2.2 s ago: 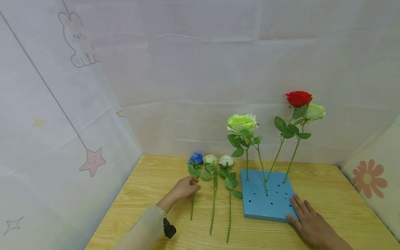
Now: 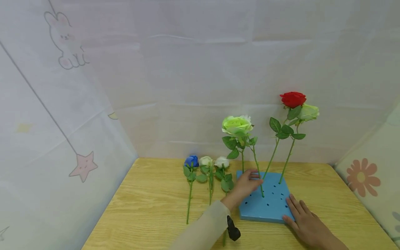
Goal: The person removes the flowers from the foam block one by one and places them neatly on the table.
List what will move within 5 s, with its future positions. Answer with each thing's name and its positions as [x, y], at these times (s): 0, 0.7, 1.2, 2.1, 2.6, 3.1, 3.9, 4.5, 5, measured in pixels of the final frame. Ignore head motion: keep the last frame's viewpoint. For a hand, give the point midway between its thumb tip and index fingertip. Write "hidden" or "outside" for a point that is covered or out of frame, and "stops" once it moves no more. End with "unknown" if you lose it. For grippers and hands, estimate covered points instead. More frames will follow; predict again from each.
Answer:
large white rose: [255, 156] [259, 153] [267, 151] [273, 151] [266, 154] [240, 157] [195, 156] [177, 167] [170, 174]
left hand: [256, 175] [259, 175] [264, 175] [267, 173] [259, 181] [235, 186] [193, 179] [174, 184] [167, 187]

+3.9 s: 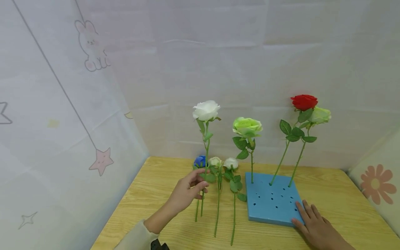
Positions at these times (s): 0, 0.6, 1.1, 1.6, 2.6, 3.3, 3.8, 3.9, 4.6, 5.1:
large white rose: [207, 153] [189, 162] [183, 169] [182, 177] [185, 185] [186, 181] stops
left hand: [203, 177] [185, 181] [177, 184] [175, 191] [177, 199] [176, 197] [182, 186] [185, 185] [202, 178] [217, 173]

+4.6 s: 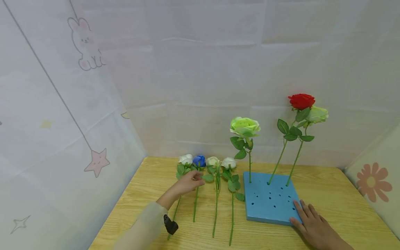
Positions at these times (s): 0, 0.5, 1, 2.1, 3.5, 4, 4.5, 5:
bright green rose: [250, 149] [250, 149] [250, 149] [250, 149] [252, 145] [249, 140] [243, 140] [234, 148]
left hand: [200, 178] [215, 173] [231, 169] [247, 167] [249, 164] [247, 159] [241, 156] [231, 164]

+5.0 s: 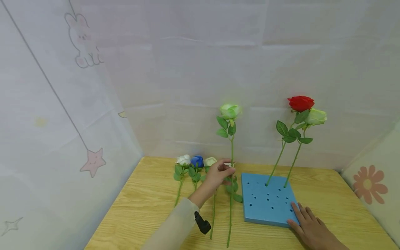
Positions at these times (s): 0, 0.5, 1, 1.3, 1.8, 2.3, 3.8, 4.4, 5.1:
bright green rose: [233, 149] [217, 159] [203, 164] [197, 166] [182, 169] [172, 176] [162, 189] [161, 188] [165, 189]
left hand: [229, 165] [212, 175] [198, 179] [192, 181] [178, 184] [166, 188] [155, 198] [154, 196] [157, 199]

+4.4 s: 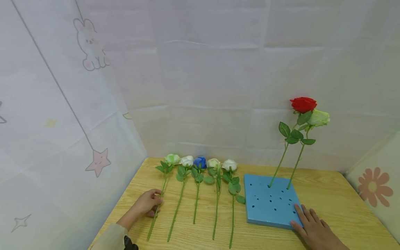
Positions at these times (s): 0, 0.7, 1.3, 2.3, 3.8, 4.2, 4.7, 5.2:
left hand: [157, 196] [160, 199] [161, 196] [208, 180] [267, 168] [272, 167] [276, 168] [275, 168]

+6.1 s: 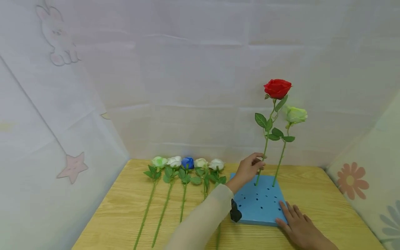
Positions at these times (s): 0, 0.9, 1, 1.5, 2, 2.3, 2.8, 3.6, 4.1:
red rose: [267, 132] [255, 133] [253, 135] [230, 140] [206, 144] [194, 148] [171, 157] [144, 173] [135, 179]
left hand: [261, 161] [249, 167] [247, 168] [225, 170] [202, 173] [190, 177] [167, 184] [138, 195] [128, 199]

